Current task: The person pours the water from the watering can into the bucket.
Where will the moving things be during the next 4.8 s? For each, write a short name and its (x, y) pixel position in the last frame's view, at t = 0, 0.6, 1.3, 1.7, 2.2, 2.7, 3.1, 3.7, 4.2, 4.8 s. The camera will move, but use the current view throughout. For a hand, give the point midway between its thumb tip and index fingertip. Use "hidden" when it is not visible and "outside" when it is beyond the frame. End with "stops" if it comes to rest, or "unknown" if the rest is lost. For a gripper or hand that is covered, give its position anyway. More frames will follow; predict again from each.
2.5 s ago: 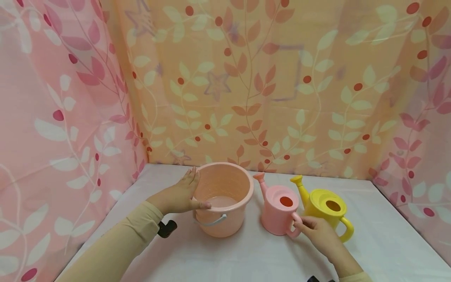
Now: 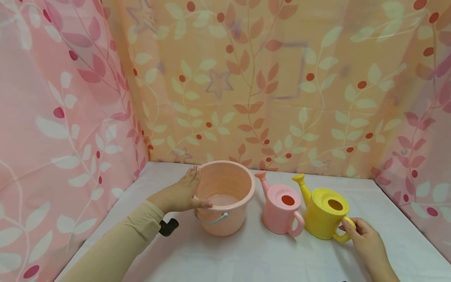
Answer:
yellow watering can: (326, 213) (326, 214) (328, 215) (331, 216) (335, 206) (337, 192) (335, 180) (324, 166) (313, 163) (299, 163)
right hand: (343, 223) (343, 225) (348, 222) (353, 221) (357, 211) (361, 196) (361, 180) (351, 163) (338, 156) (318, 154)

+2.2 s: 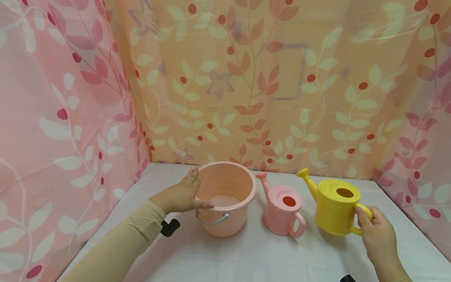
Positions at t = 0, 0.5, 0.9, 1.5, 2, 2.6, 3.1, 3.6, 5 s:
yellow watering can: (336, 207) (338, 193) (336, 180) (325, 166) (314, 163) (301, 164) (293, 166) (289, 166) (288, 170)
right hand: (359, 212) (362, 197) (363, 181) (352, 163) (338, 157) (319, 155) (307, 155) (300, 153) (294, 159)

